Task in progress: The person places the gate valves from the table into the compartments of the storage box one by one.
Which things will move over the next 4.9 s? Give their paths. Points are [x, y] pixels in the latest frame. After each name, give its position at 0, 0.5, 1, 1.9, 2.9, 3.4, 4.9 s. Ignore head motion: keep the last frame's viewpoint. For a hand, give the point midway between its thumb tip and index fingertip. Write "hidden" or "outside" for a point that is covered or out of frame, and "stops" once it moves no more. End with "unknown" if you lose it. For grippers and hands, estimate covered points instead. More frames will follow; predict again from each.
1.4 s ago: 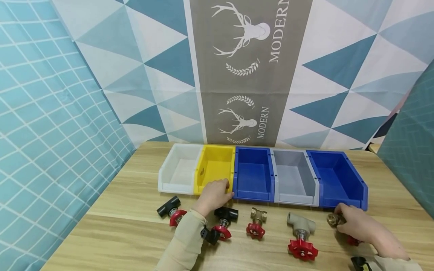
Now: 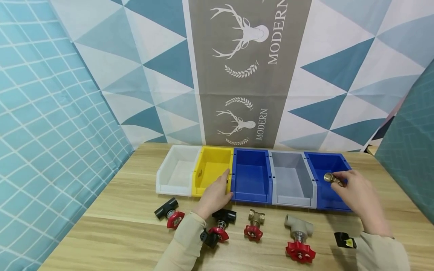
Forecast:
brass gate valve with red handwheel: [334, 179] [329, 176] [329, 177] [327, 181] [326, 187] [326, 188] [330, 191]
right hand: [332, 182] [334, 183] [330, 184] [326, 186] [324, 193] [324, 195] [305, 210]

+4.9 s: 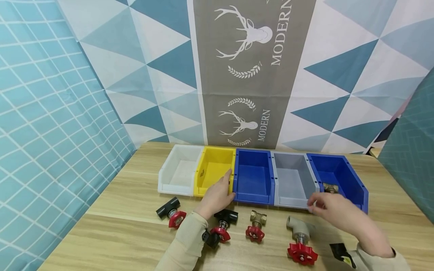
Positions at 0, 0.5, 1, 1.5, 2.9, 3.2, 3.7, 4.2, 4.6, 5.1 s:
large gray gate valve with red handwheel: [302, 239] [301, 240] [298, 241] [298, 236] [296, 215] [296, 208] [300, 197] [297, 185] [292, 182] [288, 182]
right hand: [307, 211] [292, 245] [295, 254] [298, 245] [291, 218] [291, 212] [297, 203] [295, 190] [290, 187] [287, 187]

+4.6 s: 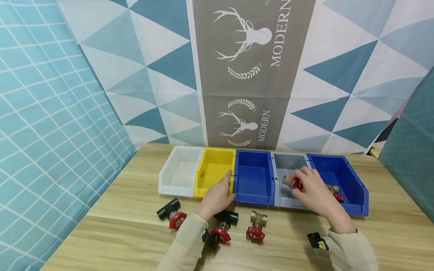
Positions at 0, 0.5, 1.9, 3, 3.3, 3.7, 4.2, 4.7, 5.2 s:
right hand: [291, 188] [287, 188] [284, 193] [276, 190] [263, 203] [250, 221] [246, 235] [250, 238] [256, 227]

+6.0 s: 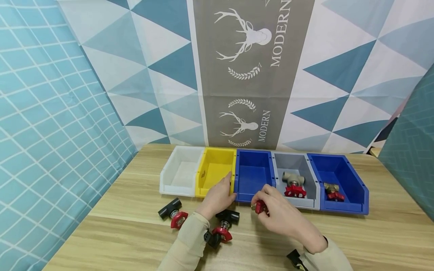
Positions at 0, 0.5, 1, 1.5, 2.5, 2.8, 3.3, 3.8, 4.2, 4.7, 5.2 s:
brass gate valve with red handwheel: [258, 206] [258, 198] [257, 186] [253, 184] [251, 186] [250, 186] [251, 185] [251, 181] stops
black gate valve with red handwheel: [226, 224] [226, 224] [226, 224] [226, 224] [226, 224] [226, 224] [226, 224] [227, 225] [228, 225] [229, 221] [228, 214]
left hand: [230, 184] [230, 184] [230, 184] [230, 183] [230, 183] [230, 184] [231, 184] [226, 236] [220, 240] [224, 229] [224, 218]
right hand: [255, 211] [255, 200] [254, 188] [249, 184] [246, 188] [246, 190] [241, 196] stops

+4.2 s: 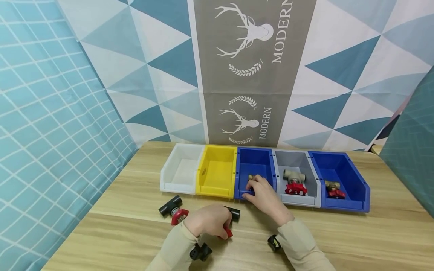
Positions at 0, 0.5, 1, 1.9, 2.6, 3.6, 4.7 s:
black gate valve with red handwheel: [229, 223] [229, 219] [228, 212] [219, 186] [220, 178] stops
left hand: [221, 238] [225, 227] [224, 216] [214, 190] [216, 177] [217, 175] [217, 183]

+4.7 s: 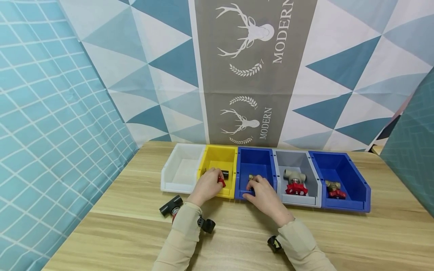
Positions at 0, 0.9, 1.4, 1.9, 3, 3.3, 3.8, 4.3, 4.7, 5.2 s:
black gate valve with red handwheel: [174, 210] [174, 210] [174, 210] [178, 214] [181, 210] [183, 198] [186, 178] [188, 174] [192, 170] [189, 164]
left hand: [218, 183] [217, 184] [207, 184] [188, 211] [180, 203] [180, 198] [178, 183] [180, 178] [183, 177] [183, 174]

